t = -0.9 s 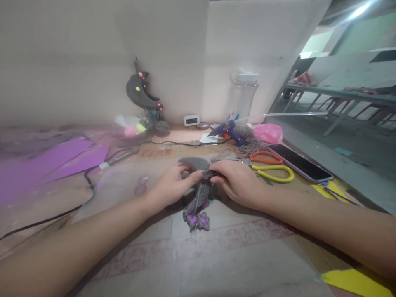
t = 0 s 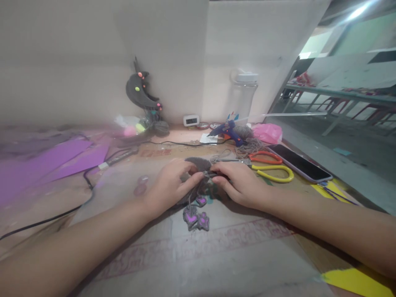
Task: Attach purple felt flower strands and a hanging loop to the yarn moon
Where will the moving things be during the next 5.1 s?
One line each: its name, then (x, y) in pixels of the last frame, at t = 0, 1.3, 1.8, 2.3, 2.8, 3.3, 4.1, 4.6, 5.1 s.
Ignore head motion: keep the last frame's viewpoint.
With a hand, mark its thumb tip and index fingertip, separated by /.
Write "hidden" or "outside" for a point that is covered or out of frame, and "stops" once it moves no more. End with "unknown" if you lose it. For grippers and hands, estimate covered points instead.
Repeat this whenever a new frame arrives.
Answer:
gray yarn moon with purple felt flower strands: (200, 171) (202, 169) (208, 168) (206, 169) (206, 172) (199, 164) stops
pink utility knife: (217, 174) (227, 165) (224, 163) (222, 163) (222, 167) (220, 162) (216, 172) (216, 173) (223, 171)
left hand: (201, 175)/(195, 178) (199, 167)/(191, 177) (192, 168)/(194, 169) (200, 167)/(198, 172) (203, 172)/(198, 178) (194, 158)/(193, 167) (195, 161)/(191, 171) (196, 162)/(191, 173) (194, 159)/(191, 170)
right hand: (213, 177)/(211, 177) (214, 171)/(213, 163) (215, 166)/(218, 173) (213, 167)/(215, 172) (213, 170)/(217, 177) (216, 164)/(210, 164) (212, 176)/(210, 168) stops

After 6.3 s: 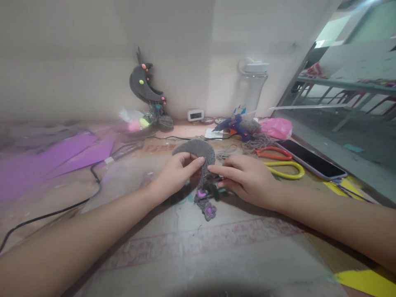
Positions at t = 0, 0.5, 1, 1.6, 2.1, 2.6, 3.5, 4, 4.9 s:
gray yarn moon with purple felt flower strands: (207, 156) (207, 154) (207, 153) (208, 154) (208, 154) (208, 154) (211, 162) (195, 155) (198, 149)
pink utility knife: (222, 178) (223, 169) (223, 168) (223, 170) (223, 168) (223, 170) (233, 173) (237, 172) (235, 163)
left hand: (207, 158)/(199, 171) (207, 159)/(199, 172) (207, 159)/(199, 172) (208, 160)/(200, 173) (207, 159)/(199, 173) (207, 159)/(199, 172) (209, 166)/(209, 170) (210, 162)/(217, 164) (206, 163)/(205, 169)
right hand: (222, 178)/(210, 168) (222, 171)/(216, 166) (222, 170)/(219, 166) (222, 170)/(219, 168) (222, 170)/(218, 166) (222, 170)/(219, 169) (222, 174)/(217, 170) (224, 171)/(217, 167) (220, 164)/(223, 167)

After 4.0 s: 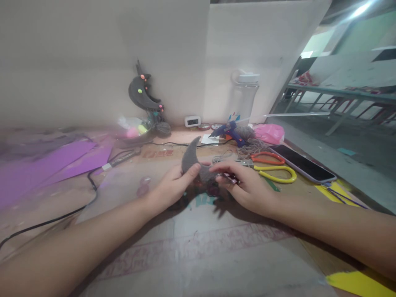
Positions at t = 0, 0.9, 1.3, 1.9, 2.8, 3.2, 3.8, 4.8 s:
gray yarn moon with purple felt flower strands: (191, 161) (194, 155) (199, 150) (195, 155) (197, 151) (195, 153) (199, 150) (206, 157)
pink utility knife: (231, 177) (229, 168) (231, 163) (231, 163) (229, 165) (227, 168) (229, 165) (228, 170)
left hand: (205, 167)/(212, 169) (201, 169)/(200, 174) (201, 168)/(205, 170) (198, 167)/(201, 171) (206, 177)/(206, 181) (202, 166)/(198, 169) (190, 154)/(193, 165) (196, 160)/(197, 168)
right hand: (219, 177)/(211, 172) (215, 169)/(218, 172) (217, 164)/(222, 170) (216, 165)/(219, 169) (216, 165)/(219, 171) (215, 168)/(220, 173) (217, 164)/(224, 171) (216, 170)/(214, 173)

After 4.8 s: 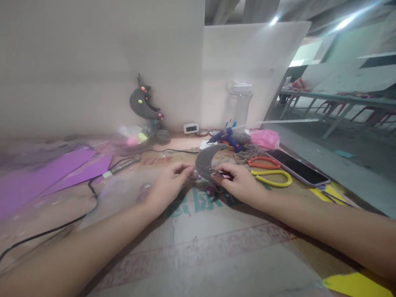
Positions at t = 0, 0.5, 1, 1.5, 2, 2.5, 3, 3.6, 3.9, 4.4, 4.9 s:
gray yarn moon with purple felt flower strands: (204, 163) (202, 163) (203, 164) (200, 167) (200, 169) (197, 173) (209, 196) (180, 142) (174, 135) (168, 124) (171, 131)
pink utility knife: (225, 176) (224, 176) (222, 176) (221, 179) (221, 182) (218, 189) (225, 199) (213, 175) (215, 185) stops
left hand: (194, 166)/(196, 174) (194, 171)/(196, 180) (192, 165)/(194, 170) (198, 171)/(199, 181) (193, 166)/(191, 180) (200, 174)/(195, 175) (210, 219)/(216, 199) (179, 138)/(177, 141) (168, 127)/(169, 130) (156, 117)/(160, 120) (163, 124)/(159, 126)
right hand: (213, 176)/(212, 179) (213, 178)/(211, 180) (213, 178)/(212, 181) (212, 182)/(211, 185) (212, 184)/(211, 187) (213, 189)/(209, 189) (211, 204)/(209, 209) (213, 173)/(209, 164) (205, 152)/(197, 148) (180, 189)/(179, 171) (196, 149)/(189, 146)

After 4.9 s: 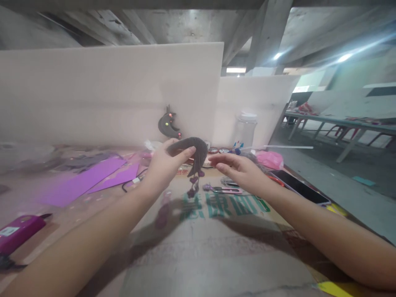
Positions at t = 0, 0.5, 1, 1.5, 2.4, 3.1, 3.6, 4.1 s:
gray yarn moon with purple felt flower strands: (199, 152) (209, 171) (217, 162) (187, 138) (195, 145) (199, 147) (197, 146) (193, 140)
left hand: (196, 148)/(190, 147) (211, 167)/(212, 166) (208, 167)/(207, 167) (183, 139)/(178, 144) (191, 145)/(187, 153) (194, 147)/(189, 155) (193, 147)/(188, 154) (189, 142)/(186, 149)
right hand: (215, 165)/(208, 163) (211, 184)/(213, 177) (212, 170)/(210, 165) (232, 146)/(237, 150) (205, 183)/(199, 163) (204, 182)/(200, 184) (202, 189)/(199, 188) (211, 170)/(202, 166)

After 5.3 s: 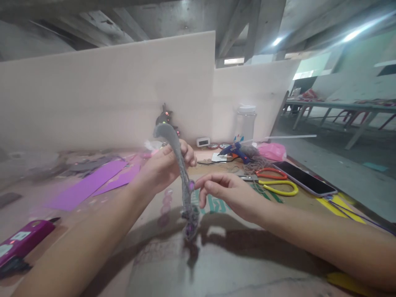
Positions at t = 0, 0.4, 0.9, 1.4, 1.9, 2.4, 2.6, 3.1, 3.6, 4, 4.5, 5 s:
gray yarn moon with purple felt flower strands: (179, 154) (184, 158) (184, 158) (180, 153) (179, 152) (189, 147) (183, 143) (183, 136) (179, 133) (194, 147) (220, 161) (207, 160)
left hand: (187, 152)/(182, 155) (192, 158)/(187, 159) (191, 157)/(188, 158) (186, 149)/(186, 154) (186, 146)/(187, 151) (183, 139)/(184, 147) (178, 137)/(177, 144) (178, 138)/(176, 141) (175, 138)/(171, 140) (188, 149)/(182, 152) (212, 173)/(212, 176) (200, 160)/(193, 154)
right hand: (203, 183)/(193, 189) (200, 191)/(201, 197) (199, 188)/(194, 195) (201, 184)/(201, 190) (203, 184)/(204, 190) (205, 170)/(199, 172) (212, 167)/(208, 166) (206, 185)/(203, 181) (207, 183)/(203, 179) (217, 157)/(212, 160) (211, 166)/(200, 158) (223, 151)/(200, 159)

